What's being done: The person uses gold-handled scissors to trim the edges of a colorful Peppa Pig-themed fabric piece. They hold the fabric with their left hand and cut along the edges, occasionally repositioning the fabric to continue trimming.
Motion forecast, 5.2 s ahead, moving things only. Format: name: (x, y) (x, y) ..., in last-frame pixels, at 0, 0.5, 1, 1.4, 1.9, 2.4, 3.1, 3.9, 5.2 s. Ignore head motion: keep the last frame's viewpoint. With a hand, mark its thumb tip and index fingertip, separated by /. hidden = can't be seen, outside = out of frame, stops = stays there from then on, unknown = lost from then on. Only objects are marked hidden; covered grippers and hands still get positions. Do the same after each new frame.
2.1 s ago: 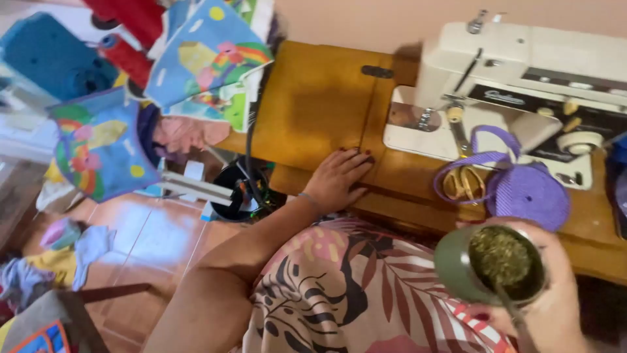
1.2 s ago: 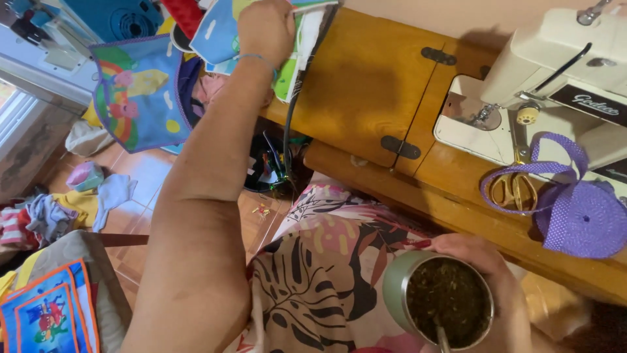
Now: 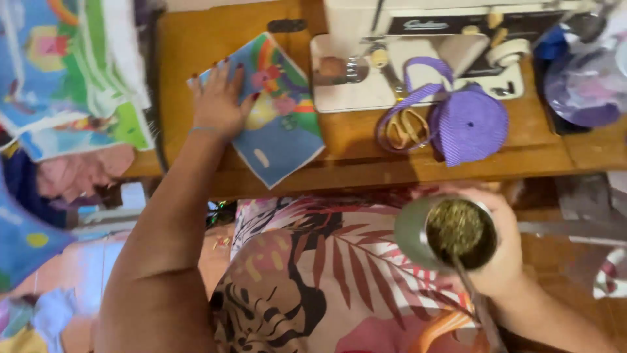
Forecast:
green mate cup with metal straw: (448, 233) outside hidden hidden hidden hidden hidden hidden hidden
Peppa Pig fabric piece: (266, 108) (256, 100) (247, 104) (255, 108) (255, 115) (256, 116) (261, 115) (266, 125) (276, 131)
gold-handled scissors: (400, 110) (400, 110) (400, 110) (400, 110) (397, 105) (386, 125) (407, 183) (391, 170) (401, 176)
left hand: (256, 98)/(243, 70) (318, 171)/(320, 134) (289, 142)/(297, 129) (304, 161)/(297, 128) (297, 176)/(286, 139) (331, 171)/(327, 139) (330, 155)/(334, 141) (310, 149)/(288, 108) (316, 164)/(289, 122)
right hand: (448, 288)/(463, 194) (616, 143)/outside unknown

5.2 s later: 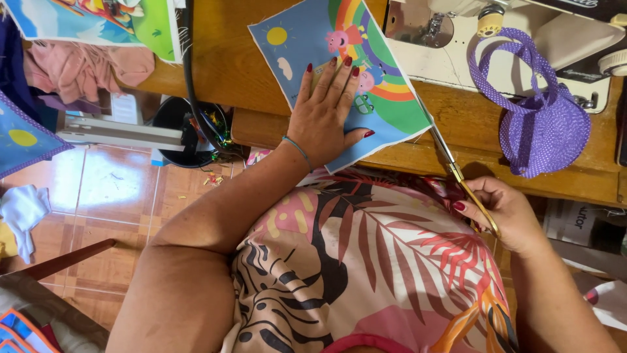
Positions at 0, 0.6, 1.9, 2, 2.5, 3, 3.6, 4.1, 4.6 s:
Peppa Pig fabric piece: (340, 81) (339, 81) (339, 81) (339, 81) (338, 82) (339, 81) (339, 82) (343, 88) (345, 94)
left hand: (374, 131)/(358, 74) (374, 131)/(358, 74) (374, 132)/(357, 75) (374, 132)/(358, 75) (374, 132)/(357, 75) (374, 132)/(357, 75) (373, 134)/(358, 76) (373, 142)/(361, 84) (376, 147)/(363, 88)

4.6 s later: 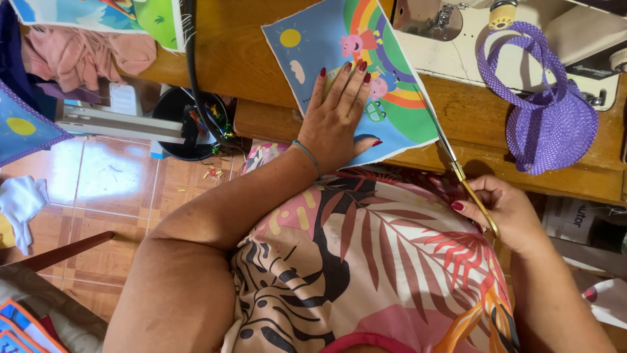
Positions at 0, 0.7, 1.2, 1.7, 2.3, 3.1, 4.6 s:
Peppa Pig fabric piece: (351, 86) (351, 88) (352, 89) (352, 90) (351, 91) (351, 90) (371, 103)
gold-handled scissors: (457, 167) (454, 162) (451, 157) (450, 154) (448, 152) (445, 149) (449, 167)
left hand: (381, 142)/(369, 81) (381, 146)/(370, 84) (380, 148)/(370, 85) (381, 150)/(371, 85) (380, 151)/(370, 87) (378, 154)/(393, 110) (384, 154)/(376, 94)
right hand: (458, 207)/(462, 196) (455, 203)/(460, 192) (452, 199)/(457, 188) (450, 193)/(453, 181) (448, 191)/(454, 180) (443, 186)/(449, 176) (452, 210)/(459, 190)

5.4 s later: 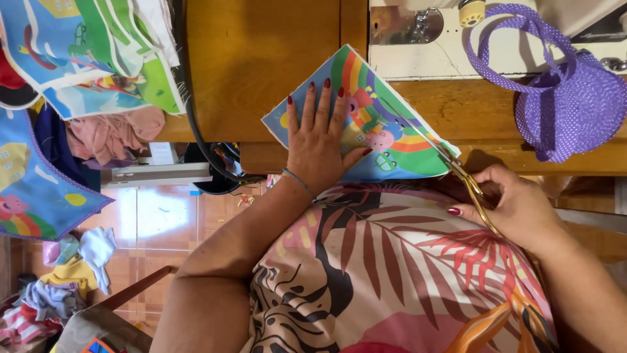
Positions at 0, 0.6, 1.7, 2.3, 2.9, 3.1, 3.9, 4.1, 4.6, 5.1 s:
Peppa Pig fabric piece: (353, 125) (354, 128) (346, 132) (347, 135) stops
gold-handled scissors: (456, 167) (462, 166) (455, 160) (451, 156) (448, 158) (445, 155) (439, 146) (439, 146) (433, 142) (430, 137)
left hand: (373, 147)/(345, 94) (372, 151)/(340, 95) (369, 155)/(337, 100) (373, 161)/(343, 105) (375, 166)/(346, 109) (376, 167)/(348, 111) stops
right hand: (457, 211)/(474, 188) (470, 210)/(476, 189) (466, 197)/(469, 187) (462, 196)/(464, 184) (457, 197)/(463, 187) (453, 194)/(460, 182) (444, 184)/(452, 174) (445, 184)/(454, 174) (438, 177)/(449, 169) (432, 171)/(441, 155)

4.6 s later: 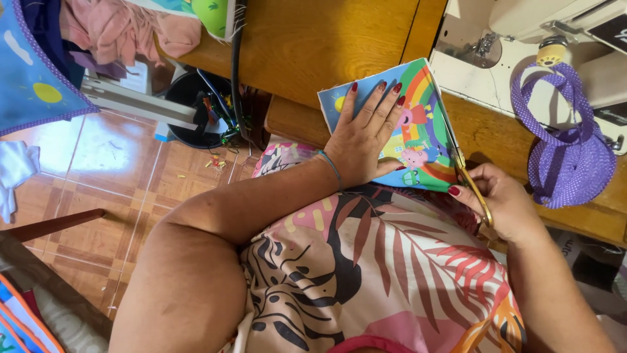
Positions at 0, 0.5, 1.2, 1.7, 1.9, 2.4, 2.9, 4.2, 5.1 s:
gold-handled scissors: (459, 160) (458, 154) (456, 148) (454, 141) (454, 140) (453, 134) (453, 130) (446, 110) (445, 102)
right hand: (454, 193)/(464, 188) (452, 186)/(462, 174) (451, 181)/(462, 174) (449, 177)/(460, 169) (449, 175)/(459, 168) (448, 170)/(458, 164) (448, 165)/(459, 158) (445, 146)/(457, 140) (443, 137)/(457, 132)

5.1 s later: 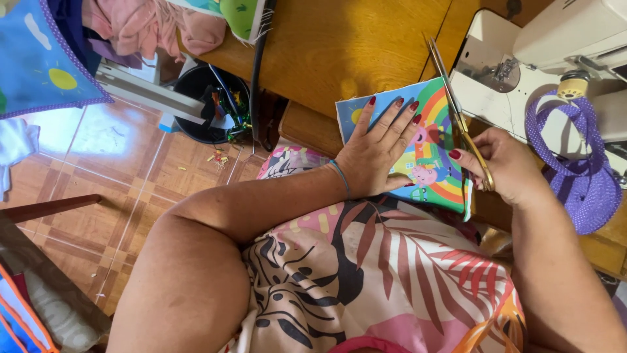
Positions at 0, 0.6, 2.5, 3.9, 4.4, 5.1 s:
Peppa Pig fabric piece: (403, 145) (389, 119) (391, 88) (366, 97) (369, 93) (393, 120)
gold-handled scissors: (460, 123) (508, 134) (500, 189) (516, 207) (508, 235) (490, 206)
thin fabric edge strip: (466, 172) (466, 172) (189, 118) hidden hidden hidden
left hand: (412, 183)/(418, 124) (405, 142)/(405, 76) (188, 90)/(172, 85) (412, 154)/(422, 109) (413, 147)/(428, 136) (417, 155)/(423, 100)
right hand: (455, 156)/(470, 153) (489, 175)/(516, 154) (475, 218)/(484, 222) (494, 250)/(518, 217) (508, 281)/(527, 247) (495, 248)/(494, 232)

